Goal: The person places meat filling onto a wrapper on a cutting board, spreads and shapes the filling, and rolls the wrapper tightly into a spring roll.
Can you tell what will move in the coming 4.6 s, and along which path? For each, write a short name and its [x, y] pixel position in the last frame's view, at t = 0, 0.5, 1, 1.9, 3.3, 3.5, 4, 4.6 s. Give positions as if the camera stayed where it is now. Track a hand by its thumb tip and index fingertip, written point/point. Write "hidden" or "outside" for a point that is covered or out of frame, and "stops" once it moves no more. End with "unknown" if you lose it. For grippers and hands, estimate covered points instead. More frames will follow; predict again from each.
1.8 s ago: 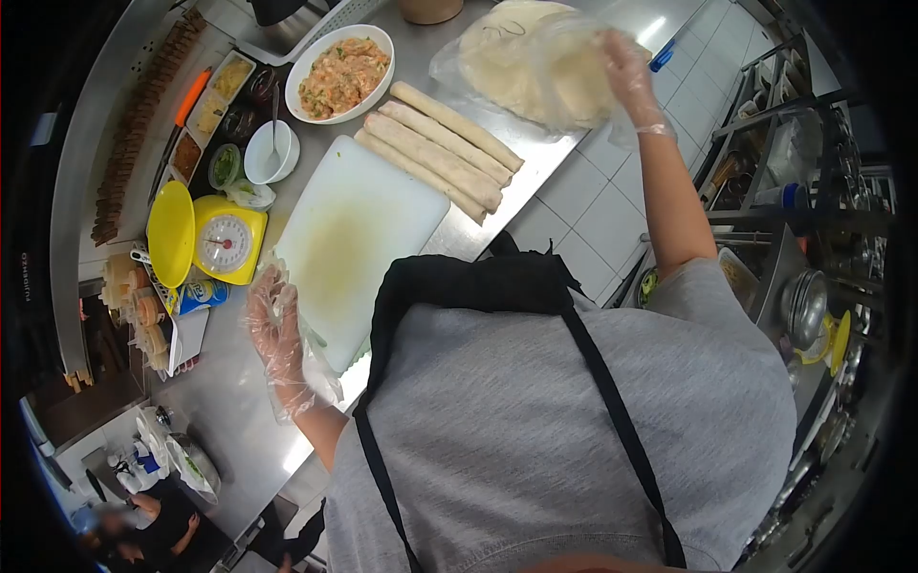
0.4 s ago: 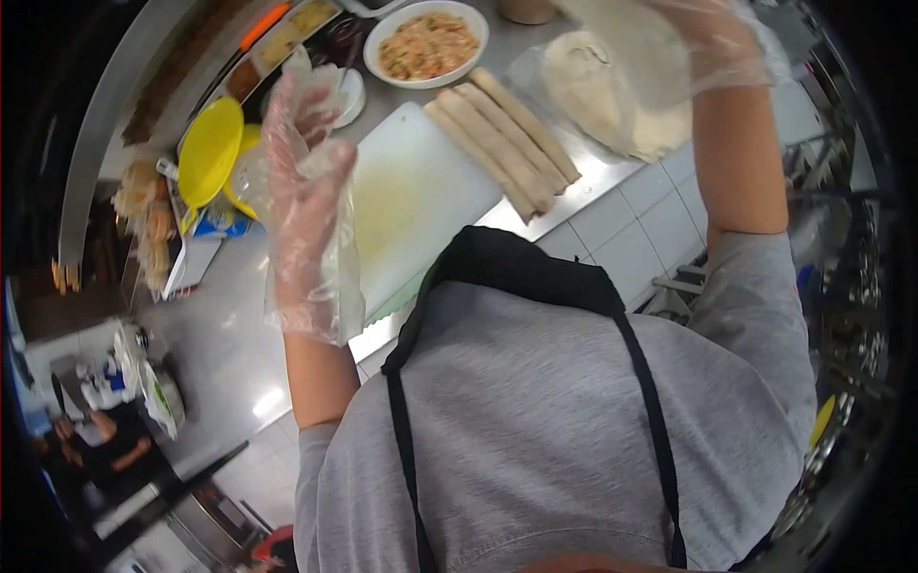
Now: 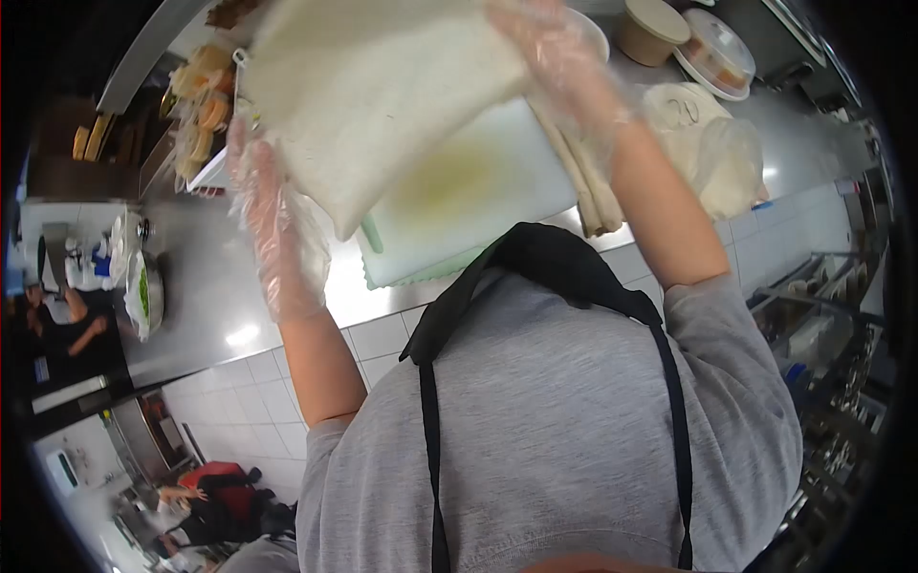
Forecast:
thin round spring roll wrapper: [376, 93] [445, 181] [440, 146] [472, 177] [457, 179] stops
left hand: [267, 136]/[238, 122] [377, 166]/[338, 132] [402, 125]/[399, 105] [367, 169]/[354, 156] [429, 192]/[411, 158] unknown
right hand: [488, 29]/[483, 13] [490, 130]/[490, 127] [482, 103]/[474, 88] [511, 95]/[505, 86] [463, 156]/[457, 123] [484, 63]/[503, 35] [507, 74]/[521, 46] [546, 85]/[545, 61]

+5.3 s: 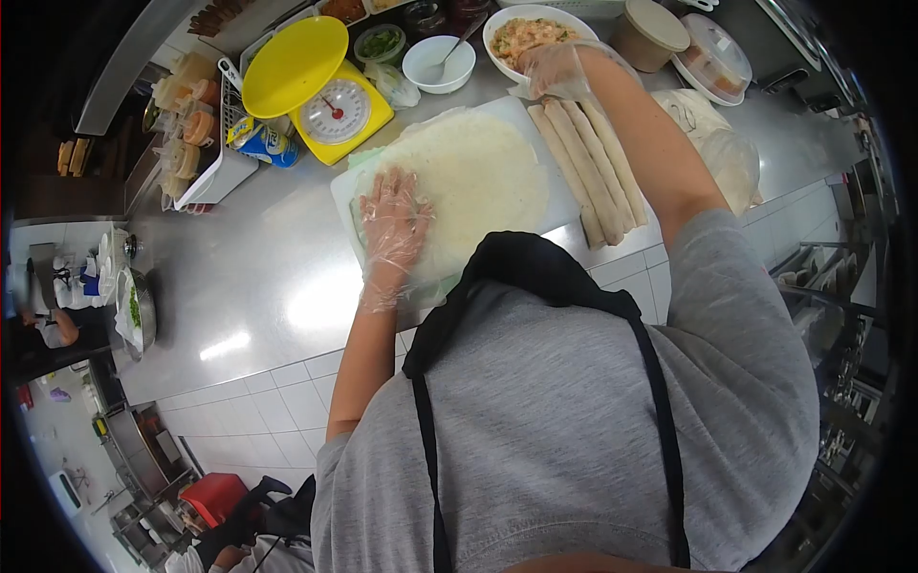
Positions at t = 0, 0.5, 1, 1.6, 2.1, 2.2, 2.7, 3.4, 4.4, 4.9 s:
portion of pink meat filling: hidden [522, 47] [531, 45] [302, 62] [304, 62] [304, 62] [304, 62] [304, 62] [304, 62] [293, 63]
right hand: [542, 98]/[533, 81] [505, 74]/[506, 49] [507, 62]/[503, 29] [267, 67]/[257, 35] [250, 52]/[244, 24] [243, 49]/[246, 21] [249, 42]/[254, 16] [567, 58]/[521, 41] outside [286, 84]/[288, 66]

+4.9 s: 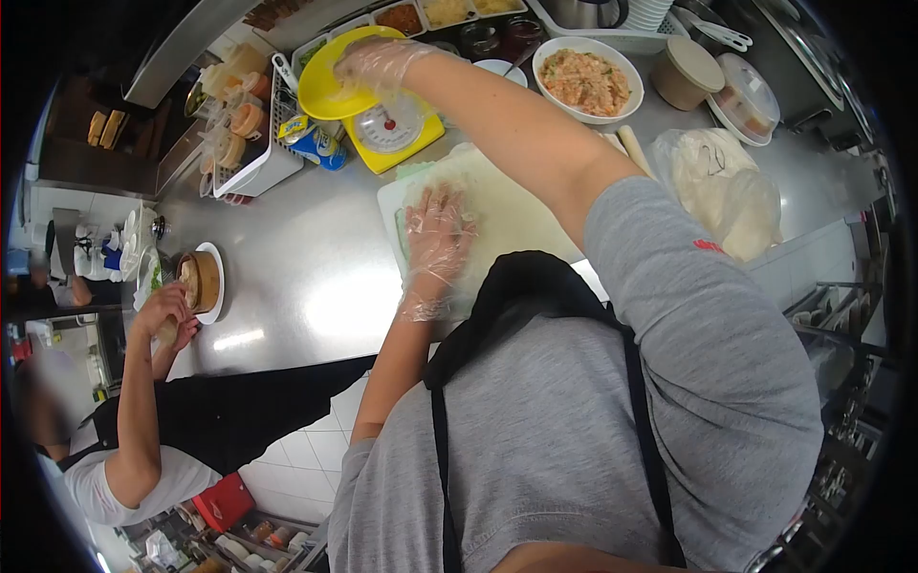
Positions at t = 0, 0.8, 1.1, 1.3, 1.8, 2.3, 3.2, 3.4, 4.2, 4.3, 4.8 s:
portion of pink meat filling: [353, 69] [515, 212] stops
portion of pink meat filling: hidden hidden hidden hidden [584, 96] [420, 18] [353, 82] stops
right hand: [347, 88]/[349, 70] [576, 79]/[583, 60] [584, 111]/[590, 85] [592, 137]/[592, 116] [599, 129]/[576, 108] [424, 34]/outside [400, 36]/outside [551, 30]/[545, 1] [554, 115]/[562, 101] [556, 116]/[563, 98] [588, 82]/[597, 71]

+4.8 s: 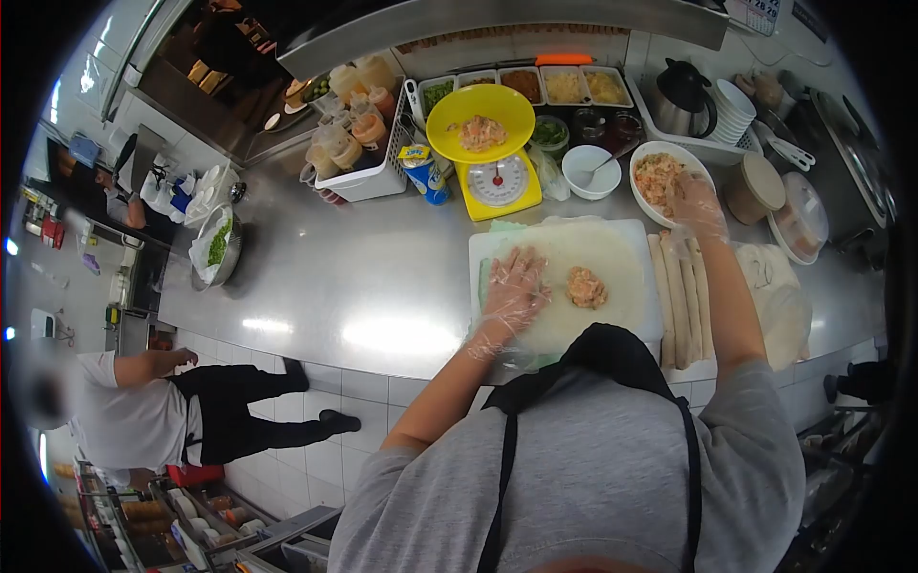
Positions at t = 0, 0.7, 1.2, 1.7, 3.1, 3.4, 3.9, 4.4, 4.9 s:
right hand: [672, 187]/[681, 178] [688, 201]/[686, 194] [685, 201]/[695, 187] [558, 102]/[543, 76] [706, 147]/[704, 135] [672, 187]/[675, 170] [619, 176]/[671, 143] [623, 165]/[651, 129] [590, 294]/[587, 284]

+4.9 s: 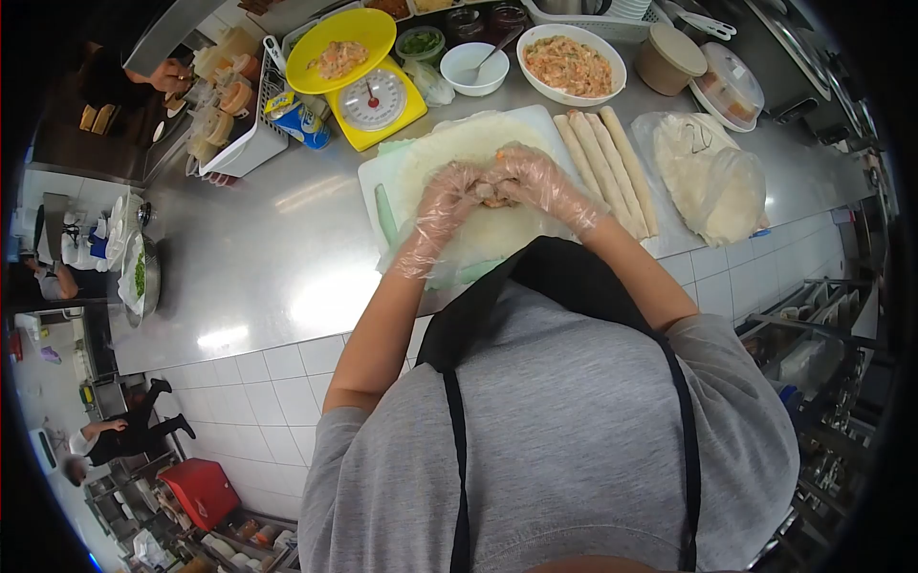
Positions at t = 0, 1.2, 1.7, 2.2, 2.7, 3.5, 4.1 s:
left hand: [485, 193]/[489, 177] [489, 203]/[481, 184] [501, 206]/[499, 161] [497, 200]/[496, 178] [490, 193]/[486, 183] [498, 207]/[493, 187] [462, 195]/[452, 167]
right hand: [497, 188]/[490, 179] [503, 195]/[492, 180] [508, 207]/[493, 174] [512, 189]/[503, 173] [510, 192]/[503, 177] [508, 196]/[501, 178] [525, 174]/[515, 155]

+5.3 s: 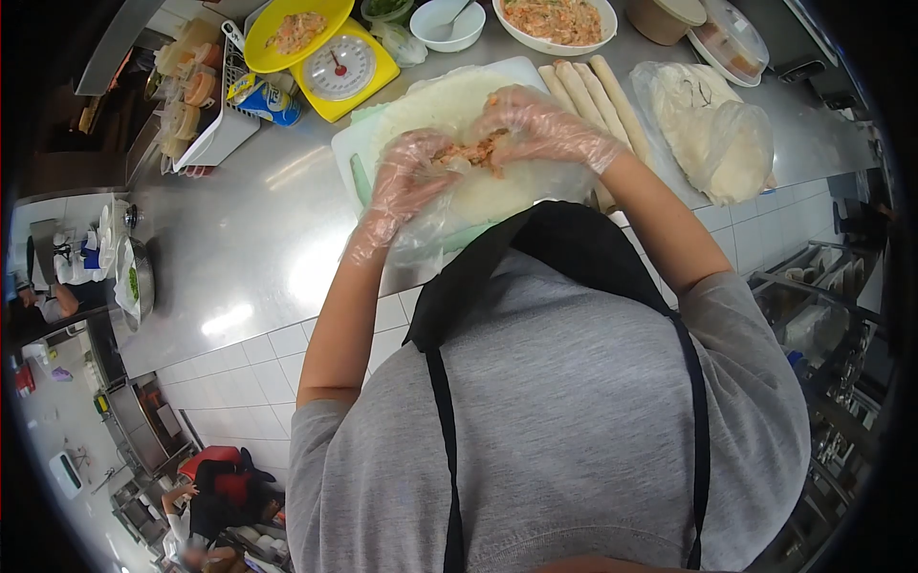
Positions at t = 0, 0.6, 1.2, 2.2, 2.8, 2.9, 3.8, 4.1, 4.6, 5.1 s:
portion of pink meat filling: [475, 150] [463, 153] [477, 147] [492, 138] [504, 130] [503, 132] [480, 143] [471, 147] [458, 152] [434, 157]
left hand: [451, 167]/[449, 134] [447, 176]/[443, 155] [468, 168]/[463, 127] [510, 160]/[502, 111] [509, 150]/[501, 133] [507, 150]/[499, 126] [465, 164]/[464, 123] [444, 175]/[438, 127] [395, 169]/[360, 121] [407, 175]/[402, 142]
right hand: [496, 159]/[479, 130] [474, 160]/[469, 139] [502, 144]/[486, 114] [522, 148]/[497, 114] [523, 132]/[524, 121] [528, 129]/[525, 113] [526, 153]/[509, 126] [528, 155]/[505, 124] [530, 139]/[511, 105] [446, 159]/[444, 147]

